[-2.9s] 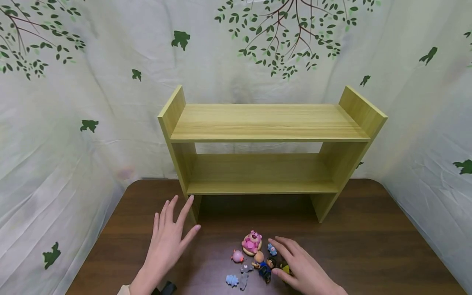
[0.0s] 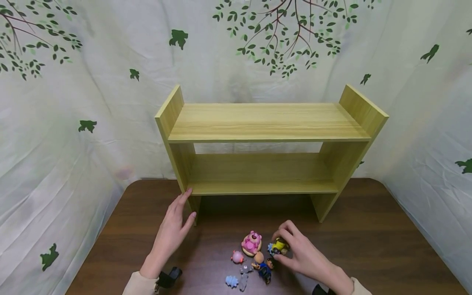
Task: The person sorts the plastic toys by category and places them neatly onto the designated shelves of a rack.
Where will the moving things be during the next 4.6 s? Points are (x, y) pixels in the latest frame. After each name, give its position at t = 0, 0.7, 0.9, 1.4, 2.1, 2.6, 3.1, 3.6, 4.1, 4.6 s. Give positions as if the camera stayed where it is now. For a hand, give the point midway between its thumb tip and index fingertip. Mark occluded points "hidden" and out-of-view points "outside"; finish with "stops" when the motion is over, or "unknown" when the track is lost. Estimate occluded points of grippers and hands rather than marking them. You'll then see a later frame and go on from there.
yellow minion figure: (280, 247) (277, 236) (274, 234) (269, 226) (263, 218) (256, 209) (249, 200) (241, 193) (233, 187) (225, 183)
right hand: (266, 249) (260, 239) (257, 235) (254, 226) (249, 217) (245, 209) (239, 199) (232, 192) (223, 187) (216, 183)

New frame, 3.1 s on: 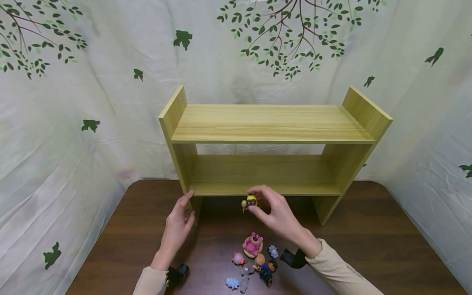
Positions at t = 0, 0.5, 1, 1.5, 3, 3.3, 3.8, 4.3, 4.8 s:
yellow minion figure: (251, 202) (244, 194) (236, 188) (227, 184) (205, 178) stops
right hand: (241, 200) (235, 193) (226, 188) (218, 183) (196, 177) (196, 176) (196, 175) (197, 175) (214, 172)

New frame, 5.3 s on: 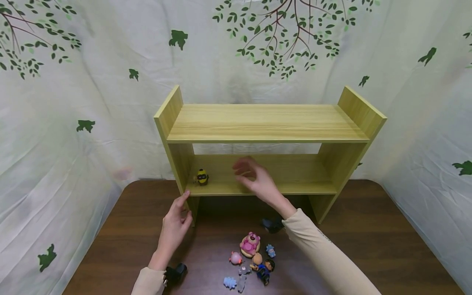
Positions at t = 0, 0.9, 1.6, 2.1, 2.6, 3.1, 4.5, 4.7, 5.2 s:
small light blue figure: (270, 250) (270, 250) (270, 250) (270, 250) (270, 250) (270, 250) (272, 249) (272, 247) (272, 240)
right hand: (228, 172) (243, 189) (249, 206) (256, 215) (260, 226) (262, 239) (263, 250) (263, 248) (262, 239)

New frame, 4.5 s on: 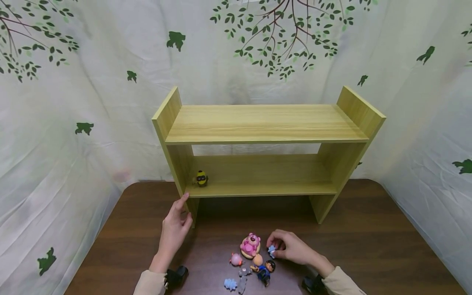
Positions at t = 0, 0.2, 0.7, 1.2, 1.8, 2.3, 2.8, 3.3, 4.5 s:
small light blue figure: (272, 250) (272, 248) (272, 241) (268, 236) (264, 231) (259, 223) (253, 215) (247, 207) (236, 187)
right hand: (263, 250) (263, 249) (262, 240) (259, 235) (254, 231) (250, 223) (244, 215) (239, 206) (226, 186)

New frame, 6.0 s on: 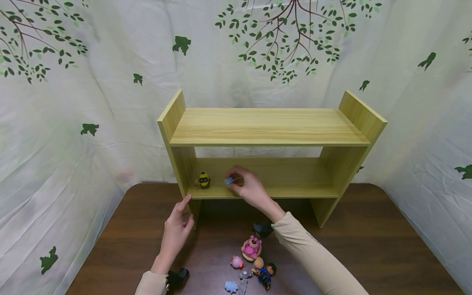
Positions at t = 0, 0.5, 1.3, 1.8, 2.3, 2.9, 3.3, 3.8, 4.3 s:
right hand: (219, 181) (218, 182) (226, 181) (235, 183) (242, 188) (249, 195) (251, 202) (251, 213) (251, 226)

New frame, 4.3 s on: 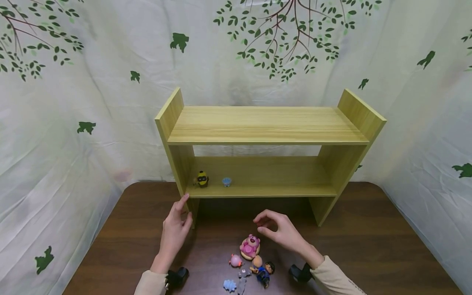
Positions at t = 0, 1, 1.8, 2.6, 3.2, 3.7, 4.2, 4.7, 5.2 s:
pink bear toy on a round base: (250, 247) (250, 247) (248, 247) (248, 244) (253, 235) (257, 229) (260, 222) (262, 211) (262, 200)
right hand: (250, 225) (243, 242) (237, 247) (237, 243) (243, 234) (246, 227) (249, 220) (250, 210) (252, 199)

